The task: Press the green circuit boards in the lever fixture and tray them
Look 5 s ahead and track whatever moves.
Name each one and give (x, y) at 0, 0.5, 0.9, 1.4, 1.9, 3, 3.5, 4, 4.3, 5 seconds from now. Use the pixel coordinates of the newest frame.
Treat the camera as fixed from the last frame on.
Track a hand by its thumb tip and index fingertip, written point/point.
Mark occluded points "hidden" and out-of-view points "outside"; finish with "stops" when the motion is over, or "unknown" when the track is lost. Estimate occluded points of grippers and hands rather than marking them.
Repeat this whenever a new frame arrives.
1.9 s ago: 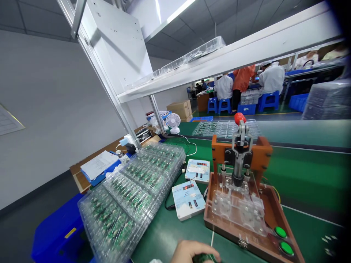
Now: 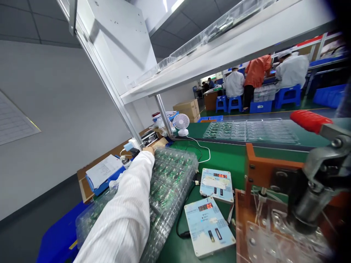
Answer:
green oval circuit board: hidden hidden outside outside outside hidden hidden outside outside (269, 250)

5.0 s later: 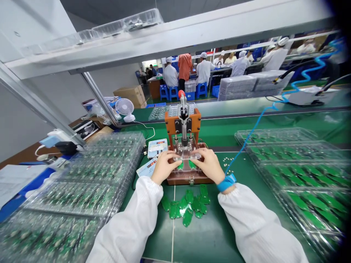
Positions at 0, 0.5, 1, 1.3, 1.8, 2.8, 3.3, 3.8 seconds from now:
red-handled fixture lever: (182, 94) (182, 94) (181, 95) (180, 82) (179, 128) (186, 130) stops
left hand: (180, 161)/(180, 158) (180, 162)/(180, 159) (185, 186)/(180, 192) (197, 201)/(190, 202) (197, 200)/(194, 201) (159, 173)/(161, 152) (161, 178)/(161, 152) (155, 180)/(156, 152)
right hand: (192, 158)/(190, 154) (195, 154)/(194, 152) (188, 83)/(186, 91) (176, 71)/(168, 73) (186, 143)/(171, 133) (188, 146)/(179, 136) stops

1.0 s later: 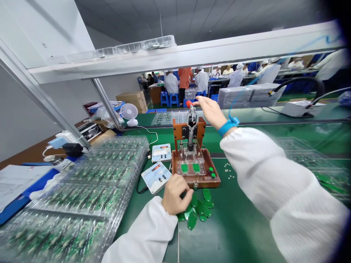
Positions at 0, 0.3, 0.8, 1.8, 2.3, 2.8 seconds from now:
red-handled fixture lever: (189, 104) (193, 96) (192, 134) (197, 136) stops
left hand: (191, 189)/(187, 194) (202, 204)/(196, 205) (203, 203)/(199, 204) (164, 177)/(166, 157) (165, 181)/(165, 157) (159, 183)/(160, 156)
right hand: (196, 95)/(193, 101) (189, 87)/(182, 88) (196, 147)/(186, 138) (197, 151)/(193, 141) stops

